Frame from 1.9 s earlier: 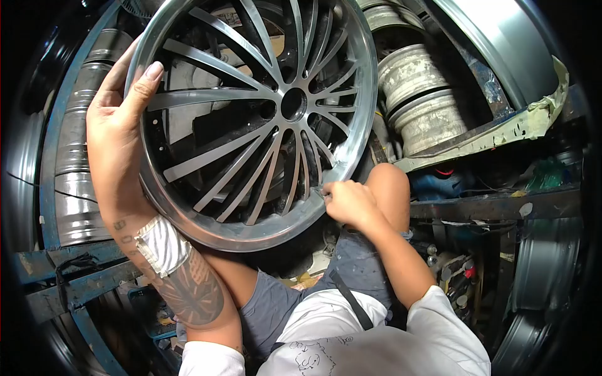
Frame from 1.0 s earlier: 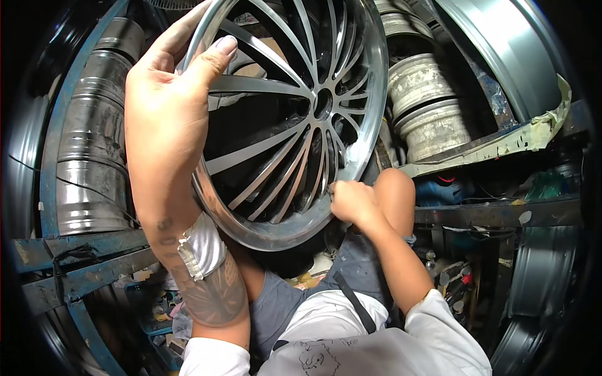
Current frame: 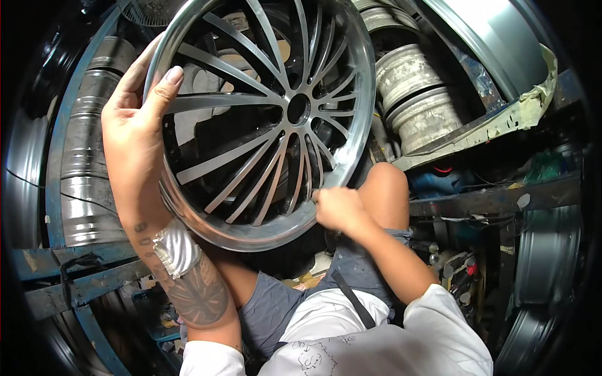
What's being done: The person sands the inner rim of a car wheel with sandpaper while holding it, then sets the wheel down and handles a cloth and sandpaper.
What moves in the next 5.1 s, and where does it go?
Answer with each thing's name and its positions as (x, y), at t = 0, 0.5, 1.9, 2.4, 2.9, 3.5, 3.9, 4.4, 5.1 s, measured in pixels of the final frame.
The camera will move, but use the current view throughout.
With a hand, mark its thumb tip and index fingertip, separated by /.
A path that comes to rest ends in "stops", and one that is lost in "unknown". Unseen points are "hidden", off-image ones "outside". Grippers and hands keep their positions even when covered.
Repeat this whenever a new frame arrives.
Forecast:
silver multi-spoke car wheel: (298, 109) (302, 109) (299, 110) (299, 108) (290, 108) (288, 109) (288, 111) (287, 115) (288, 116)
left hand: (179, 65)/(166, 41) (166, 79)/(153, 63) (186, 66)/(169, 37) (169, 70)/(162, 54) (170, 72)/(163, 52) (173, 74)/(166, 53) (171, 75)/(162, 48) (162, 84)/(151, 59) (152, 89)/(141, 72)
right hand: (325, 208)/(321, 201) (329, 203)/(327, 197) (325, 205)/(322, 200) (329, 195)/(327, 193) (328, 203)/(328, 199) (327, 199)/(327, 198) (322, 207)/(321, 203) (326, 204)/(324, 197) (322, 212)/(320, 204)

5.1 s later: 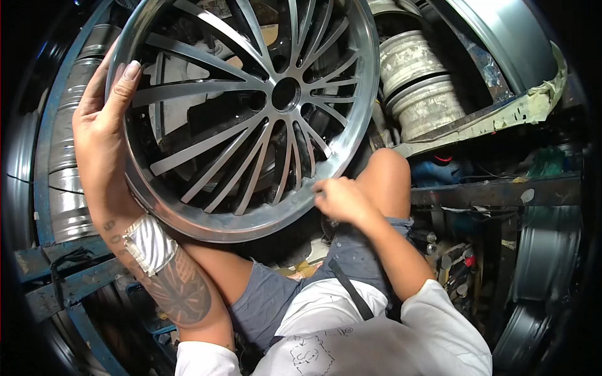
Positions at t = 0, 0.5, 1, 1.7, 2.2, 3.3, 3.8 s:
silver multi-spoke car wheel: (285, 94) (280, 94) (279, 96) (276, 93) (281, 96) (266, 75) (279, 74)
folded gray sandpaper: (316, 190) (320, 185) (319, 190) (327, 169) (326, 166) (317, 179) (316, 178)
left hand: (136, 66)/(126, 50) (134, 69)/(124, 52) (130, 70)/(124, 54) (141, 56)/(137, 41) (137, 66)/(130, 47) (143, 60)/(128, 25) (133, 88)/(125, 51)
right hand: (319, 199)/(317, 190) (327, 195)/(326, 187) (325, 199)/(320, 185) (328, 178)/(328, 170) (329, 178)/(329, 173) (323, 191)/(323, 184) (322, 190)/(324, 185)

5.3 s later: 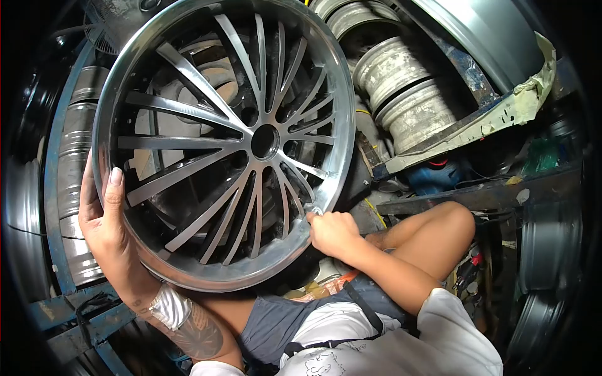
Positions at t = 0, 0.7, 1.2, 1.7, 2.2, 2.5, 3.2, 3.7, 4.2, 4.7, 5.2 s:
silver multi-spoke car wheel: (264, 141) (252, 145) (249, 149) (245, 150) (260, 149) (262, 149) (261, 154) (244, 169) (257, 167) (255, 164) (251, 160)
left hand: (113, 170)/(102, 148) (120, 173)/(103, 146) (119, 171)/(103, 142) (117, 175)/(103, 146) (115, 175)/(100, 145) (115, 177)/(99, 147) (110, 196)/(90, 175) (102, 220)/(86, 200) (106, 221)/(88, 194) (104, 213)/(89, 183) (102, 213)/(89, 184)
right hand: (317, 229)/(317, 224) (316, 224)/(317, 218) (321, 217)/(320, 209) (319, 228)/(320, 218) (313, 230)/(315, 222) (317, 221)/(317, 215) (315, 227)/(314, 216) (305, 235)/(305, 230) (307, 238)/(308, 230) (311, 235)/(309, 227) (305, 233)/(304, 223)

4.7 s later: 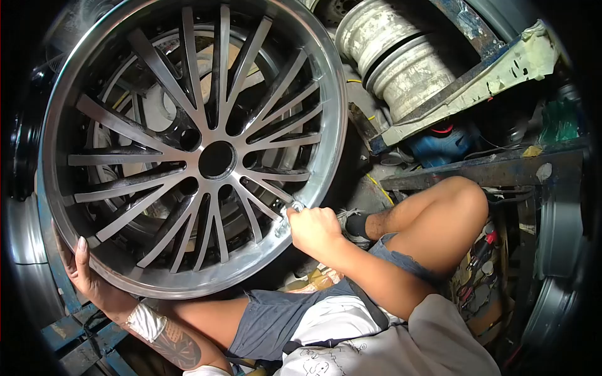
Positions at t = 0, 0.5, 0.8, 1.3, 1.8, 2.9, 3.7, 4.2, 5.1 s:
silver multi-spoke car wheel: (216, 160) (211, 157) (211, 159) (215, 161) (215, 162) (211, 160) (217, 164) (224, 164) (194, 168)
left hand: (76, 240)/(63, 215) (76, 240)/(64, 215) (76, 243)/(65, 220) (78, 250)/(64, 226) (79, 253)/(59, 228) (78, 250)/(59, 225) (77, 252)/(57, 231) (77, 252)/(55, 233) (79, 235)/(55, 214)

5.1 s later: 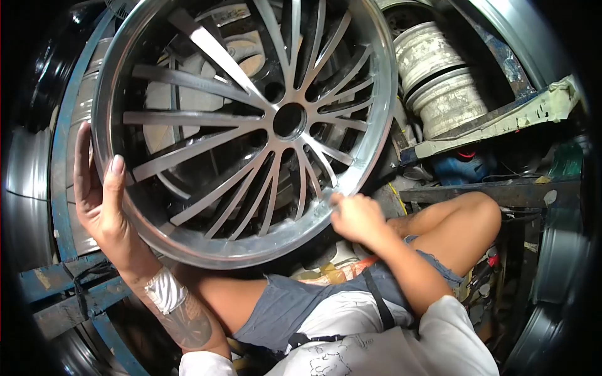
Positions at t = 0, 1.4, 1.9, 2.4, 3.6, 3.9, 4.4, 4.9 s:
silver multi-spoke car wheel: (289, 120) (259, 130) (241, 140) (261, 128) (295, 113) (272, 119) (258, 116) (272, 107)
folded gray sandpaper: (334, 199) (350, 195) (350, 175) (342, 184) (417, 73) (400, 60) (400, 48) (402, 52)
left hand: (118, 157)/(90, 126) (116, 162)/(95, 132) (115, 164)/(92, 129) (114, 151)/(92, 118) (114, 117)/(109, 125) (109, 136)/(106, 142) (91, 131)/(88, 139) (103, 101)/(102, 106)
right hand: (340, 213)/(339, 204) (350, 206)/(351, 193) (352, 184)/(352, 173) (343, 198)/(345, 186) (418, 39)/(429, 40) (395, 22)/(408, 18) (395, 13)/(411, 8) (396, 13)/(404, 8)

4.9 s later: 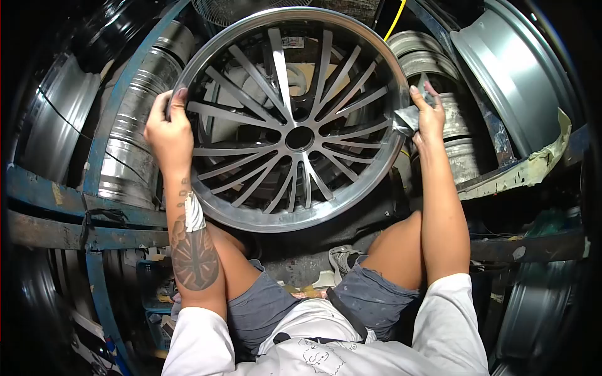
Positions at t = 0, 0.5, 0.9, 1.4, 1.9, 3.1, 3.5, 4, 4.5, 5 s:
silver multi-spoke car wheel: (299, 138) (296, 128) (282, 126) (279, 127) (303, 127) (298, 120) (289, 118) (288, 118) (290, 120) (287, 123)
folded gray sandpaper: (408, 117) (342, 211) (331, 201) (332, 194) (333, 191) (340, 186) (337, 189) (340, 187) (343, 188) (337, 194)
left hand: (182, 88)/(176, 90) (193, 73)/(189, 85) (189, 80)/(189, 88) (191, 80)/(190, 87) (187, 79)/(185, 85) (198, 71)/(194, 98) (203, 73)/(204, 68) (199, 84)/(196, 67) (195, 84)/(188, 59) (197, 90)/(189, 62)
right hand: (411, 84)/(420, 79) (341, 220)/(341, 207) (331, 209)/(333, 203) (335, 200)/(334, 197) (336, 202)/(335, 200) (343, 197)/(343, 193) (339, 199)/(339, 191) (340, 197)/(341, 191) (345, 198)/(346, 191) (338, 205)/(340, 198)

